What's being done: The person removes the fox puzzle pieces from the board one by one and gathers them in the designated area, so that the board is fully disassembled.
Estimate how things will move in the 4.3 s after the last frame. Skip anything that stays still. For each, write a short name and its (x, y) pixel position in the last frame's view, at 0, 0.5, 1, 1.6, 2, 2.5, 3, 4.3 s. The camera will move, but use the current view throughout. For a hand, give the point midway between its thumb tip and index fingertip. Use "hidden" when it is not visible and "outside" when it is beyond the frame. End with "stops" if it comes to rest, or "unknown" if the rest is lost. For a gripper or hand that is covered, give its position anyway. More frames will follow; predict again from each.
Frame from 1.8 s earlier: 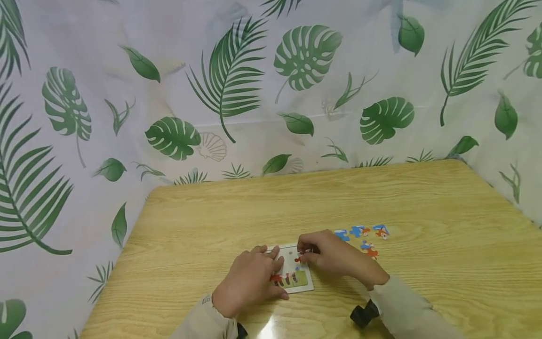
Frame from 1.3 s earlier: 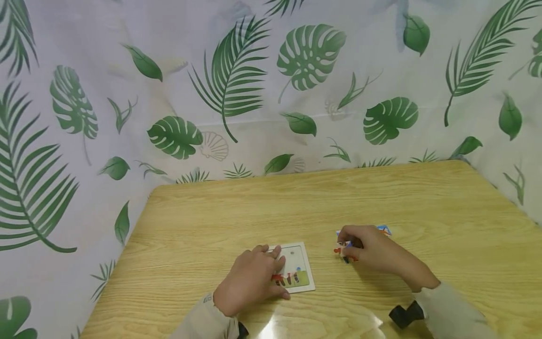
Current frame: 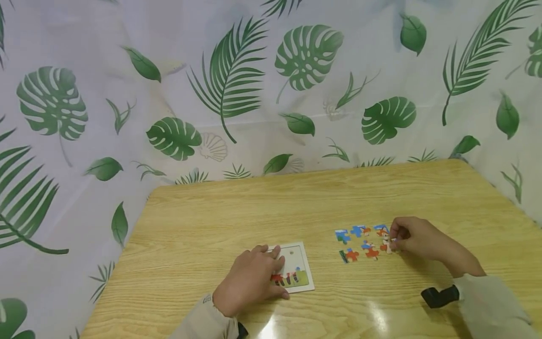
white square puzzle board: (286, 268) (292, 271) (293, 267) (300, 268) (301, 267) (301, 268) (301, 267) (305, 266)
orange and green corner puzzle piece: (276, 280) (276, 280) (276, 280) (288, 280) (289, 278) (290, 276) (292, 278) (360, 267)
left hand: (295, 270) (299, 272) (284, 264) (287, 264) (287, 268) (289, 266) stops
right hand: (388, 236) (386, 237) (337, 242) (290, 265) (295, 270) (295, 267) (297, 262) (355, 256)

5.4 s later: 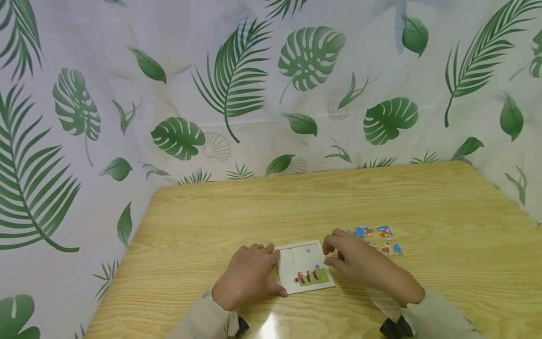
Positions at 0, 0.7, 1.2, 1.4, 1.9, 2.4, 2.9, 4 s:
puzzle piece with fox legs: (306, 277) (299, 278) (297, 278) (298, 278) (298, 276) (301, 268) (325, 260) (382, 266)
right hand: (328, 252) (303, 267) (301, 270) (302, 271) (304, 269) (304, 266) (324, 256) (383, 252)

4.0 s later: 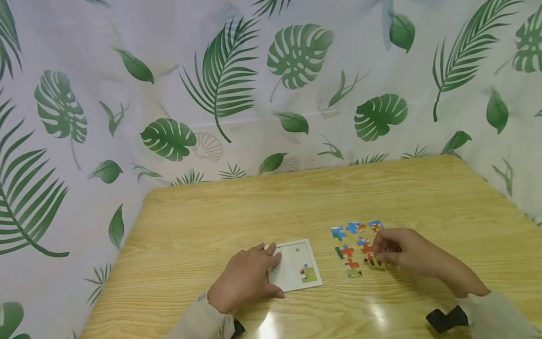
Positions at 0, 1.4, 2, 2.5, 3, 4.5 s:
white square puzzle board: (293, 266) (285, 268) stops
green grass corner puzzle piece: (308, 273) (308, 273) (292, 274) (294, 273) (299, 273) (388, 253)
right hand: (375, 247) (355, 251) (296, 265) (299, 266) (305, 263) (382, 241)

